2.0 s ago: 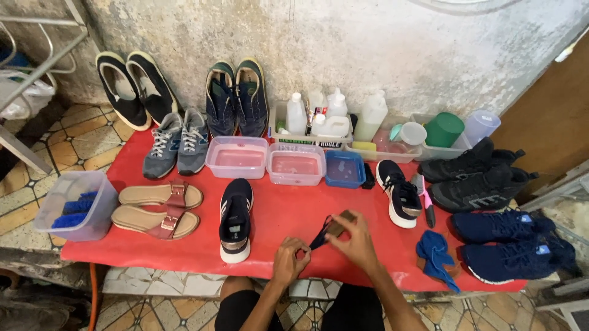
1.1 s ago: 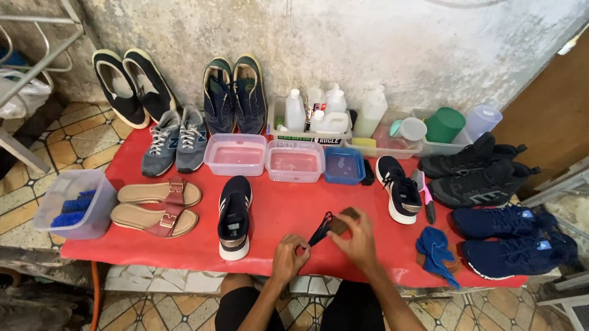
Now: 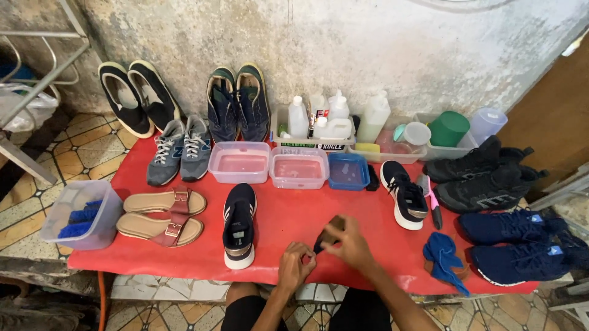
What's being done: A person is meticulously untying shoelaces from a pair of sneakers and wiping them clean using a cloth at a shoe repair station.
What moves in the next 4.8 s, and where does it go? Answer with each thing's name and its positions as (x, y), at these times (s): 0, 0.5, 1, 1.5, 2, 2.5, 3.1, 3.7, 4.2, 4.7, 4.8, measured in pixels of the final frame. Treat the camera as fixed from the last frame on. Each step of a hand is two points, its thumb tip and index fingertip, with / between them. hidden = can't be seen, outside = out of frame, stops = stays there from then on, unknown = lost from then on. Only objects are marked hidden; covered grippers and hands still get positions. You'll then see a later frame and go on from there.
wooden shoe brush: (333, 230) (337, 226) (342, 221) (339, 225) (335, 233) (331, 234) (337, 232) (348, 224) (345, 220) (340, 222) (327, 237)
right hand: (323, 245)/(324, 227) (327, 242)/(329, 224) (331, 234)/(334, 216) (326, 239)/(329, 219) (323, 248)/(326, 226) (319, 249)/(319, 228) (326, 246)/(326, 228) (336, 234)/(341, 216) (332, 230)/(337, 212) (326, 237)/(330, 216) (317, 256)/(314, 232)

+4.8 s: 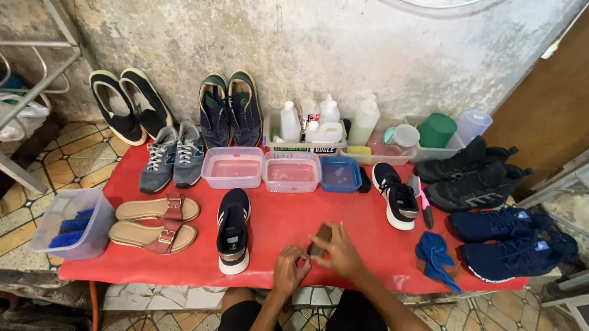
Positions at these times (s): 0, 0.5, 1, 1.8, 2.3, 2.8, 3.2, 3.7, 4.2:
dark navy shoelace bundle: (309, 251) (312, 247) (322, 239) (319, 239) (308, 251) (313, 245) (312, 247) (317, 243) (320, 239)
wooden shoe brush: (320, 240) (325, 239) (345, 177) (345, 164) (320, 241) (328, 236) (324, 235) (336, 229) (343, 226)
right hand: (311, 259)/(308, 236) (315, 255)/(314, 236) (335, 187)/(346, 163) (334, 171)/(346, 155) (309, 257)/(315, 235) (319, 252)/(318, 230) (314, 249)/(313, 229) (325, 241)/(326, 221) (330, 236)/(333, 216)

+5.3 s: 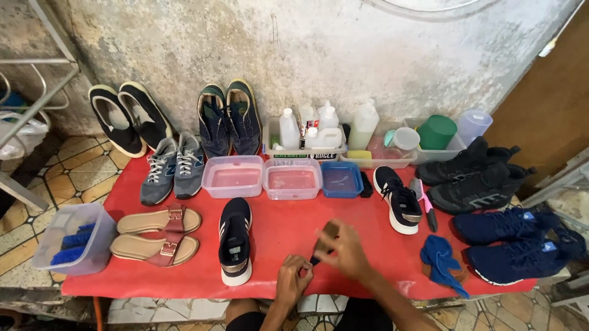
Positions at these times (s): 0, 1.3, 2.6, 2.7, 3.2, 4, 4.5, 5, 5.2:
dark navy shoelace bundle: (316, 257) (319, 252) (322, 250) (320, 251) (322, 257) (323, 248) stops
wooden shoe brush: (327, 238) (337, 238) (389, 249) (389, 249) (389, 249) (383, 263) (386, 261) (373, 260) (373, 255)
left hand: (308, 269)/(309, 270) (307, 269)/(311, 269) (318, 270)/(308, 255) (318, 266)/(306, 251) (306, 269)/(307, 269) (312, 263)/(308, 253) stops
right hand: (317, 254)/(315, 233) (324, 250)/(325, 228) (338, 246)/(334, 222) (333, 254)/(320, 230) (337, 251)/(339, 255) (368, 270)/(386, 245) (374, 270)/(397, 239) (368, 268)/(374, 226) (364, 260)/(381, 239)

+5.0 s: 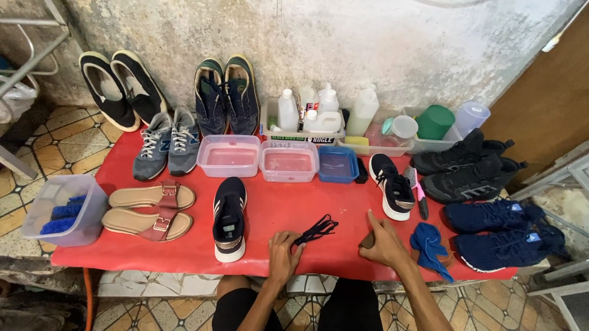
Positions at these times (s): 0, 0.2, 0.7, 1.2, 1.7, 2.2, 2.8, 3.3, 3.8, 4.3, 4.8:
dark navy shoelace bundle: (317, 231) (316, 229) (300, 243) (306, 237) (306, 239) (307, 237) (312, 233) (309, 235) (305, 237) (318, 225) (314, 230)
wooden shoe brush: (368, 240) (369, 236) (315, 232) (319, 226) (321, 225) (325, 223) (333, 214) (326, 217) (319, 221) (362, 216) (371, 222)
left hand: (305, 242)/(302, 234) (305, 242)/(302, 234) (302, 244)/(303, 241) (302, 244)/(302, 243) (303, 244)/(302, 246) (302, 245)/(302, 246) (303, 244)/(302, 246) (302, 244)/(302, 246) (302, 243)/(302, 244) (303, 242)/(301, 245) (311, 246)/(301, 239)
right hand: (361, 251)/(368, 211) (357, 243)/(374, 224) (305, 243)/(314, 223) (309, 240)/(317, 221) (309, 237)/(317, 219) (313, 234)/(320, 218) (319, 224)/(328, 208) (314, 227)/(322, 213) (305, 233)/(313, 217) (350, 223)/(367, 215) (327, 228)/(330, 218)

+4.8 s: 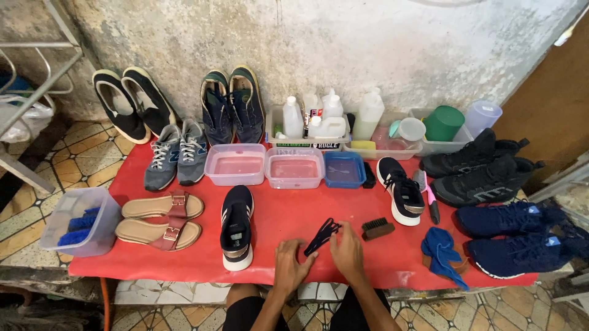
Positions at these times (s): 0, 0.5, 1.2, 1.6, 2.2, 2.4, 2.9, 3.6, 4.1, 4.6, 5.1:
dark navy shoelace bundle: (321, 236) (319, 239) (322, 241) (325, 241) (322, 250) (319, 253) (313, 251) (302, 243) (316, 248) (303, 245) (314, 247)
blue cloth: (442, 254) (442, 254) (442, 254) (440, 244) (438, 249) (435, 248) (368, 234) (319, 246) (345, 245) (320, 247) (359, 240)
brown cloth: (458, 265) (458, 265) (458, 265) (458, 265) (423, 254) (403, 260) (422, 262) stops
left hand: (318, 253)/(308, 246) (306, 246)/(305, 227) (314, 253)/(312, 243) (311, 251)/(312, 245) (316, 233)/(340, 227) (320, 235)/(326, 238) (298, 249)/(296, 238) (293, 242)/(295, 245) (293, 243)/(295, 246) (294, 243)/(295, 246) (294, 249)/(294, 244)
right hand: (334, 235)/(337, 224) (328, 249)/(331, 232) (372, 240)/(398, 224) (429, 250)/(456, 240) (444, 249)/(443, 240) (447, 247)/(436, 247) (357, 236)/(364, 234) (324, 262)/(310, 245) (360, 258)/(345, 233) (334, 262)/(315, 244) (355, 266)/(357, 235)

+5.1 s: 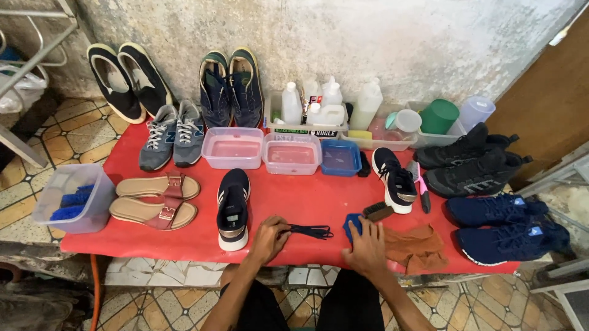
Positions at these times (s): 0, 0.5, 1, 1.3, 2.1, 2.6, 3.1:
dark navy shoelace bundle: (309, 231) (308, 233) (312, 232) (310, 234) (313, 233) (306, 235) (323, 232)
blue cloth: (353, 226) (362, 231) (355, 225) (330, 212) (340, 226) (326, 231) (299, 232)
right hand: (348, 250)/(351, 221) (322, 235)/(322, 232) (352, 242)/(351, 223) (339, 231)/(327, 210) (350, 232)/(340, 216) (343, 252)/(323, 231) (324, 252)/(294, 231)

